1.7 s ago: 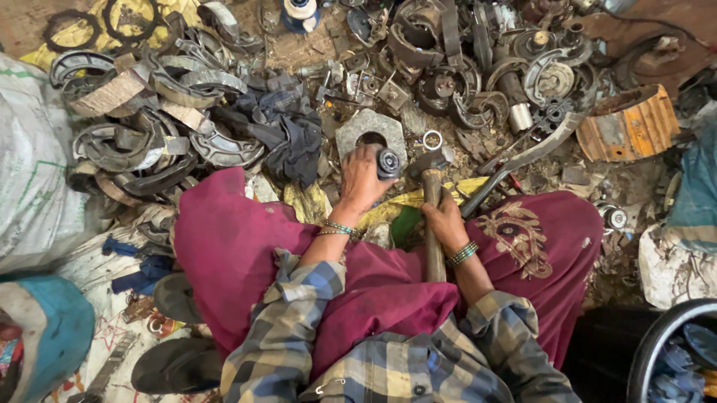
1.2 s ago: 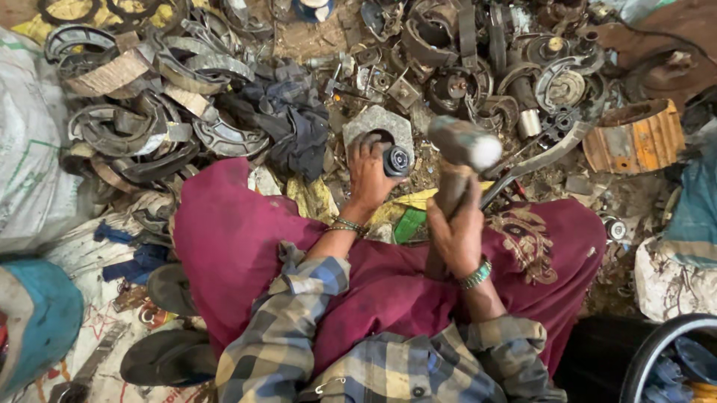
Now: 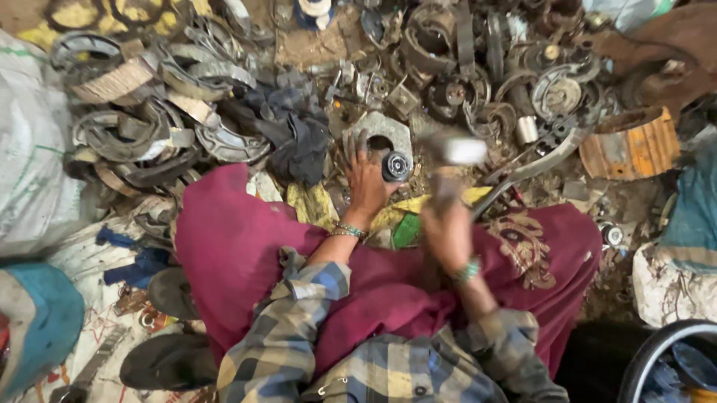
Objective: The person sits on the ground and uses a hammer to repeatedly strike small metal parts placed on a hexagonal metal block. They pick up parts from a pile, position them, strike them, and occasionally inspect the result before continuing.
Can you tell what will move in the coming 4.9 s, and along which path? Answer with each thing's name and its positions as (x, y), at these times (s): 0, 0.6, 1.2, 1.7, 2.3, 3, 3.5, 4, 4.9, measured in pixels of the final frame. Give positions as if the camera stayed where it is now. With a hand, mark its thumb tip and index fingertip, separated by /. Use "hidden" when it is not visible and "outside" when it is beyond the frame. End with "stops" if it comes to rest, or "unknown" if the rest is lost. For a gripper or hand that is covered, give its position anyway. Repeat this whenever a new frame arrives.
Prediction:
hammer with wooden handle: (448, 188) (423, 195) (423, 198) (449, 214) (447, 224) stops
dark round metal housing: (395, 167) (392, 167) (391, 168) (395, 168) (406, 163) (405, 171) (383, 152) (381, 156) hidden
blue plastic valve cartridge: (397, 165) hidden hidden (396, 166) (405, 161) (404, 167) (416, 177) (434, 183) (415, 182)
left hand: (402, 185)/(388, 152) (403, 185)/(388, 152) (398, 183)/(388, 150) (403, 183)/(392, 147) (418, 179)/(404, 141) (423, 187)/(403, 151) (369, 143)/(390, 148) (362, 144)/(384, 146) outside
right hand: (428, 204)/(457, 178) (426, 204)/(446, 181) (412, 206)/(432, 182) (441, 204)/(464, 182) (424, 162)/(410, 159) (422, 169)/(408, 165) (431, 165)/(410, 160) (447, 167)/(436, 165) (423, 164)/(416, 162)

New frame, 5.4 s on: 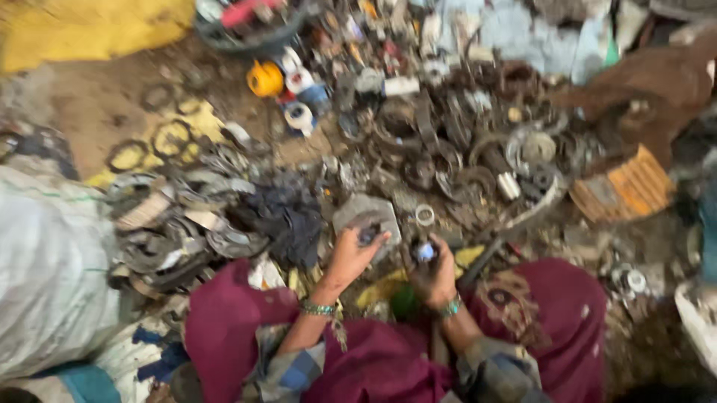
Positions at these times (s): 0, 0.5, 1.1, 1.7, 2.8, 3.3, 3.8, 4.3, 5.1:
blue plastic valve cartridge: (425, 252) (425, 260) (412, 268) (398, 243) (401, 256) (374, 215) (377, 235) (373, 236) (367, 237)
bunch of thin metal rings: hidden hidden hidden (413, 271) (417, 277) (423, 258) (425, 246) (416, 247) (381, 219)
left hand: (389, 235)/(387, 215) (424, 278)/(424, 247) (417, 288)/(420, 249) (399, 255)/(397, 226) (407, 269)/(402, 240) (373, 220)/(372, 211) (382, 226)/(384, 218) (417, 268)/(415, 247) (391, 229)/(381, 222)
right hand: (432, 235)/(426, 236) (434, 240)/(409, 222) (432, 236)/(400, 232) (419, 245)/(411, 244) (416, 249)/(408, 250) (450, 235)/(416, 229) (455, 230)/(417, 224) (455, 230)/(412, 228) (427, 250)/(415, 235)

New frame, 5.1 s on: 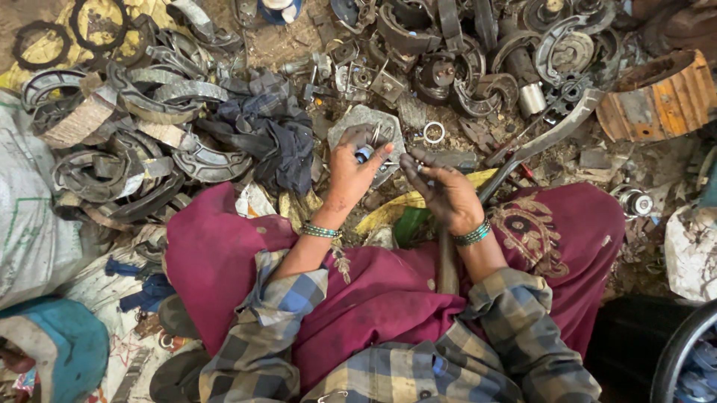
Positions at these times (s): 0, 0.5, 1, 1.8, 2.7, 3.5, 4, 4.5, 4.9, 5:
blue plastic valve cartridge: (363, 154) (359, 153) (360, 152) (331, 156) (295, 105) (306, 103) (312, 102) (400, 134) (409, 153) (405, 156)
bunch of thin metal rings: (379, 134) (375, 134) (377, 134) (350, 136) (301, 74) (350, 74) hidden hidden hidden hidden
left hand: (390, 146)/(378, 138) (387, 145)/(375, 140) (387, 146)/(372, 137) (362, 148)/(357, 140) (312, 79)/(311, 80) (329, 81)/(333, 82) (290, 78)/(313, 73) (383, 126)/(396, 104) (409, 172)/(409, 137) (407, 174)/(407, 136)
right hand: (428, 170)/(415, 153) (420, 173)/(411, 157) (432, 162)/(428, 167) outside outside (361, 80)/(360, 67) outside (406, 157)/(415, 123) (412, 171)/(413, 146) (407, 173)/(409, 148)

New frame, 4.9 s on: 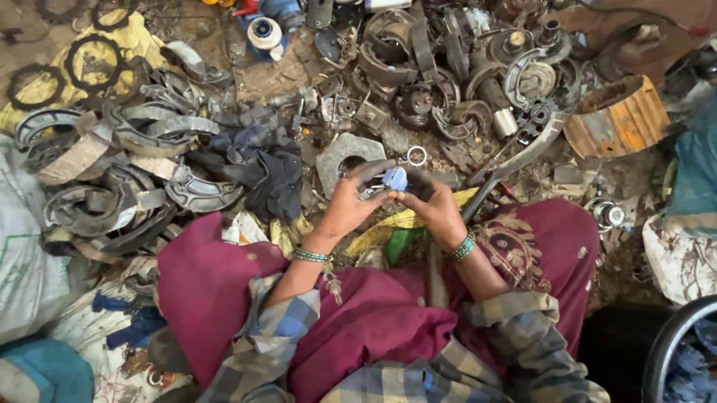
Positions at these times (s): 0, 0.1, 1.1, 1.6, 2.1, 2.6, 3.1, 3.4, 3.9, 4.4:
blue plastic valve cartridge: (394, 179) (390, 182) (376, 165) (375, 166) (382, 169) (402, 186) (402, 194) (403, 199) (404, 205) (406, 196)
left hand: (395, 196)/(393, 164) (393, 199)/(391, 163) (363, 169)/(371, 155) (355, 162)/(376, 161) (369, 168)/(379, 160) (401, 203)/(401, 167) (406, 212)/(402, 173) (410, 217)/(406, 178) (408, 218)/(408, 186) (409, 218)/(405, 180)
right hand: (398, 196)/(398, 172) (393, 198)/(394, 174) (417, 187)/(411, 163) (609, 205)/(609, 183) (589, 259)/(618, 213) (416, 189)/(406, 177) (417, 197)/(407, 186) (419, 197)/(408, 190) (415, 203)/(406, 194) (428, 187)/(408, 192)

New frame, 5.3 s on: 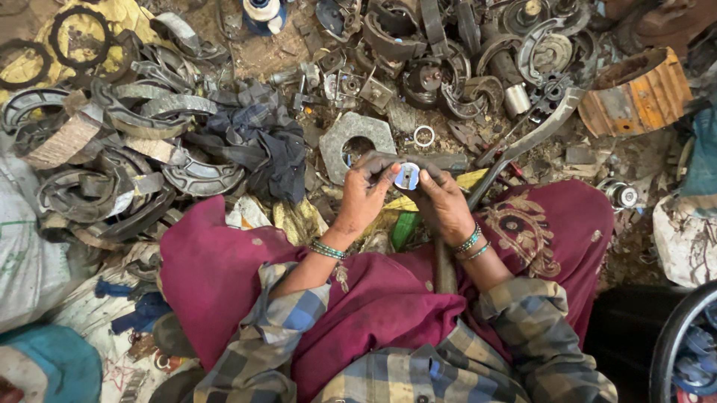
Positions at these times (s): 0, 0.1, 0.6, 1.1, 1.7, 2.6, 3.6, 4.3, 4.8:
blue plastic valve cartridge: (407, 176) (406, 177) (402, 166) (365, 136) (347, 116) (330, 104) (347, 121) (324, 123) (333, 129)
long thin screwdriver: (500, 143) (500, 143) (500, 143) (502, 141) (504, 138) (389, 174) (411, 180) (405, 184) (391, 181)
left hand: (398, 168)/(401, 164) (398, 168)/(400, 165) (404, 169)/(396, 150) (369, 142)/(361, 123) (344, 119)/(346, 98) (327, 113)/(331, 92) (357, 131)/(331, 89) (334, 117)/(331, 104) (342, 134)/(330, 106)
right hand: (424, 172)/(408, 161) (423, 173)/(408, 164) (421, 164)/(410, 165) (467, 138)/(476, 124) (478, 140)/(505, 116) (413, 209)/(418, 182) (412, 206)/(414, 180) (407, 203)/(407, 181) (404, 206)/(407, 182)

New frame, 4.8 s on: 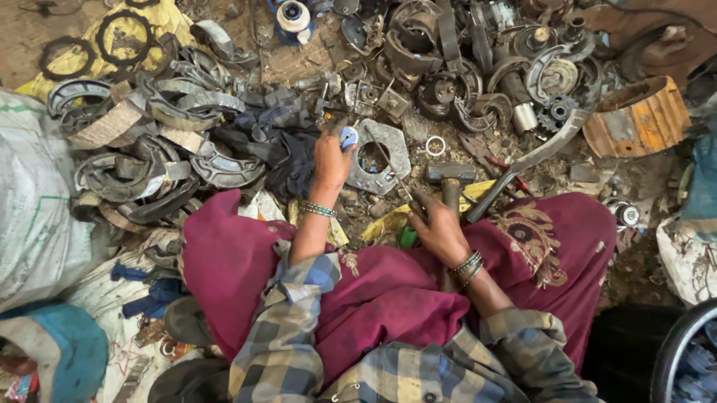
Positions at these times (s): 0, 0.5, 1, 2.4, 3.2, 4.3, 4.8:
blue plastic valve cartridge: (348, 138) (349, 137) (349, 137) (346, 143) (406, 161) (367, 123) (632, 199)
long thin screwdriver: (402, 187) (391, 171) (398, 173) (396, 176) hidden hidden hidden
left hand: (356, 143)/(347, 117) (362, 146)/(345, 126) (362, 146)/(347, 127) (359, 146)/(344, 132) (414, 176)/(406, 151) (356, 111)/(373, 107) (347, 145)/(335, 142)
right hand: (412, 214)/(416, 191) (400, 197)/(405, 177) (405, 193)/(409, 173) (404, 198)/(407, 179) (440, 158)/(423, 155) (364, 146)/(369, 107) (614, 209)/(631, 198)

